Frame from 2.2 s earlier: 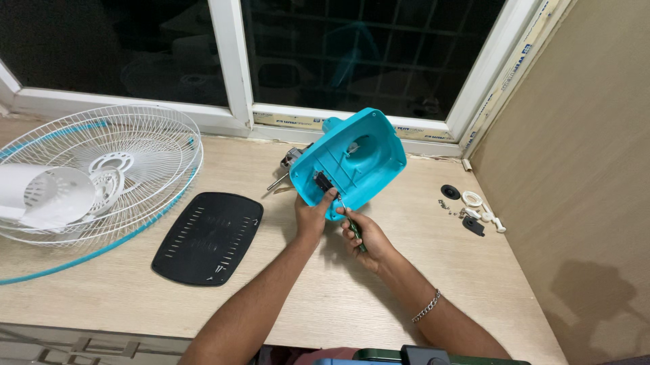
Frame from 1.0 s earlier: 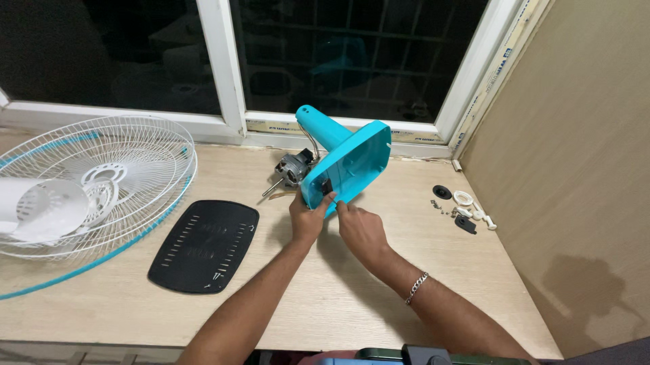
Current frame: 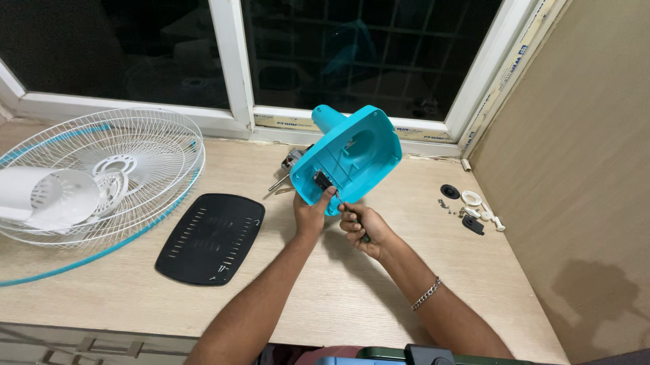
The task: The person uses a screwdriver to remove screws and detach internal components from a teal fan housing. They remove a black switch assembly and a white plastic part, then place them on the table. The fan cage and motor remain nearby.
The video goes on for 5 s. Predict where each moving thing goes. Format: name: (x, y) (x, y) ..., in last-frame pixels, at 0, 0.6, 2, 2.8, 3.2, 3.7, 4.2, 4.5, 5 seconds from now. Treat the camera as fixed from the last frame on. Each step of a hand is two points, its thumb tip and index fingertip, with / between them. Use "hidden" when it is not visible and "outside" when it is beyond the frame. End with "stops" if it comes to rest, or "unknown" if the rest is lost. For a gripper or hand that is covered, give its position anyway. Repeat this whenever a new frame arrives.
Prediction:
teal fan housing: (346, 159) (343, 158) (346, 161) (343, 161) (344, 161) (362, 182) stops
green-handled screwdriver: (354, 219) (351, 218) (340, 197) (340, 200) (346, 205) (348, 208) (344, 211) (342, 213) (358, 207)
black switch assembly: (323, 181) (321, 180) (327, 182) (326, 180) (324, 180) (336, 187) (336, 190) (335, 189) (336, 184)
left hand: (332, 188)/(320, 178) (331, 187)/(318, 177) (335, 189)/(322, 180) (333, 187)/(320, 179) (332, 187)/(319, 179) (332, 185)/(329, 184) (332, 185)/(328, 183) (332, 186)/(321, 173) (335, 216)/(332, 197)
right hand: (346, 202)/(343, 209) (344, 202)/(338, 208) (349, 203)/(345, 200) (342, 203)/(342, 202) (342, 207)/(349, 198) (338, 208)/(348, 207) (337, 212)/(342, 209) (335, 214)/(335, 208) (351, 205)/(350, 199)

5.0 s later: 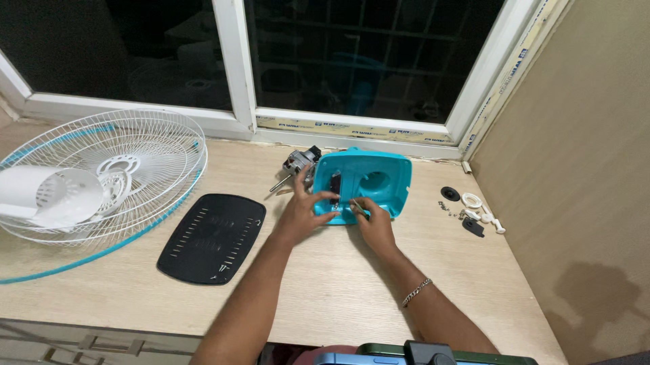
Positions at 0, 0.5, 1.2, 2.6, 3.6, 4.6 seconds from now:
left hand: (337, 218)/(334, 198) (337, 214)/(339, 206) (341, 214)/(342, 205) (342, 215)/(345, 207) (339, 209)/(342, 199) (335, 213)/(340, 209)

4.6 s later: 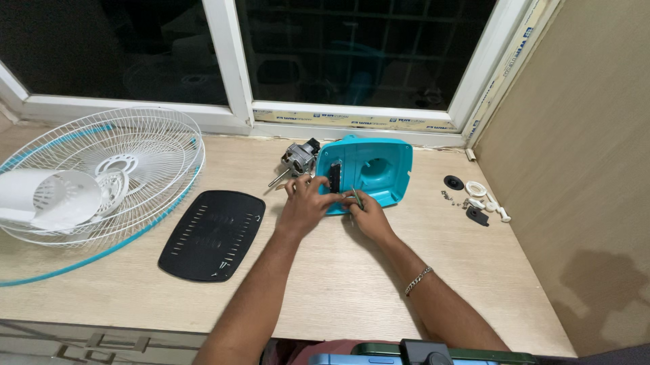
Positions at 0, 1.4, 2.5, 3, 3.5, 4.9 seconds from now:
green-handled screwdriver: (359, 200) (352, 222) (351, 221) (352, 222) (349, 222) (358, 209)
left hand: (334, 206)/(339, 201) (337, 211)/(332, 205) (333, 209)/(334, 198) (336, 207)/(330, 202) (333, 200)/(324, 197) (331, 197)/(324, 203)
right hand: (352, 206)/(344, 195) (347, 227)/(344, 220) (345, 226)/(344, 217) (345, 226)/(344, 218) (343, 226)/(342, 218) (348, 206)/(348, 197)

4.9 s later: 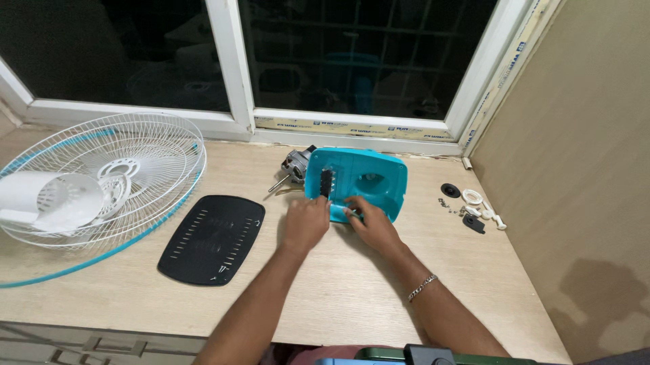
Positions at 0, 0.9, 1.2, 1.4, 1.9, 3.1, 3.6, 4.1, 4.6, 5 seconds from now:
green-handled screwdriver: (356, 215) (327, 183) (330, 180) (330, 181) (327, 182) (353, 186) (351, 186) (357, 183) (352, 197) (402, 200)
black switch assembly: (326, 182) (325, 182) (328, 181) (330, 180) (327, 180) (332, 187) (331, 186) (341, 185) (335, 200) (385, 194)
left hand: (330, 204)/(323, 209) (295, 190)/(300, 202) (256, 200)/(255, 196) (251, 213)/(248, 207) (254, 225)/(256, 216) (332, 187)/(324, 182) (330, 184)/(324, 186) (331, 193)/(334, 175) (321, 199)/(323, 166) (320, 188)/(315, 174)
right hand: (346, 212)/(347, 203) (315, 190)/(334, 175) (319, 187)/(334, 172) (319, 187)/(336, 171) (318, 189)/(334, 171) (340, 188)/(341, 188) (333, 188)/(338, 190) (346, 185)/(345, 188) (341, 202)/(338, 196) (393, 192)/(383, 185)

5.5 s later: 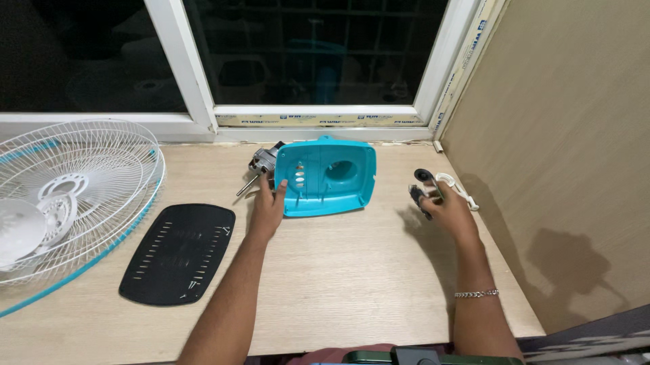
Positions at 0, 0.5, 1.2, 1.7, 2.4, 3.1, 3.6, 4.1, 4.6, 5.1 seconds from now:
green-handled screwdriver: (437, 190) (426, 191) (330, 176) (340, 162) (375, 185) (342, 204) (359, 201) (376, 199) (392, 197) (391, 190)
black switch assembly: (420, 202) (422, 221) stops
white capacitor with wires: hidden hidden hidden (334, 172) (342, 204) (325, 203) (334, 202) (340, 201) (343, 212) (333, 213)
left hand: (284, 180)/(271, 171) (280, 180)/(273, 185) (279, 181)/(270, 181) (293, 187)/(262, 177) (355, 208)/(347, 206) (332, 204)/(327, 189) (340, 210)/(336, 198) (344, 208)/(339, 195) (349, 214)/(342, 206) (345, 214)/(335, 214)
right hand: (423, 200)/(428, 185) (415, 190)/(413, 185) (331, 189)/(334, 170) (346, 185)/(338, 163) (359, 190)/(355, 183) (341, 205)/(335, 201) (348, 201)/(344, 206) (364, 193)/(360, 205) (405, 182)/(397, 188) (392, 180)/(384, 182)

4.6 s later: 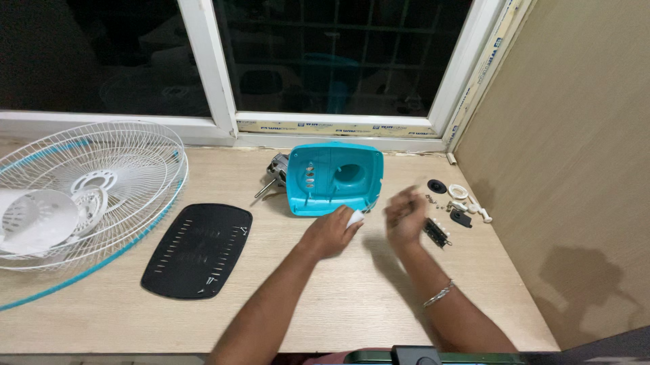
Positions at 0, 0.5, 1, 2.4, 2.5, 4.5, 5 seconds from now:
green-handled screwdriver: (404, 206) (403, 199) (378, 207) (375, 217) (375, 215) hidden hidden
white capacitor with wires: (355, 218) (346, 218) (357, 219) (335, 225) (346, 224) (338, 226) (337, 227)
left hand: (362, 221)/(354, 212) (357, 220)/(348, 220) (355, 220)/(355, 222) (342, 205)/(334, 196) (356, 229)/(352, 214) (349, 228)/(348, 226) (351, 232)/(348, 222)
right hand: (417, 191)/(409, 197) (404, 190)/(397, 191) (367, 207)/(362, 209) (362, 216)/(361, 214) (362, 215)/(364, 215) unknown

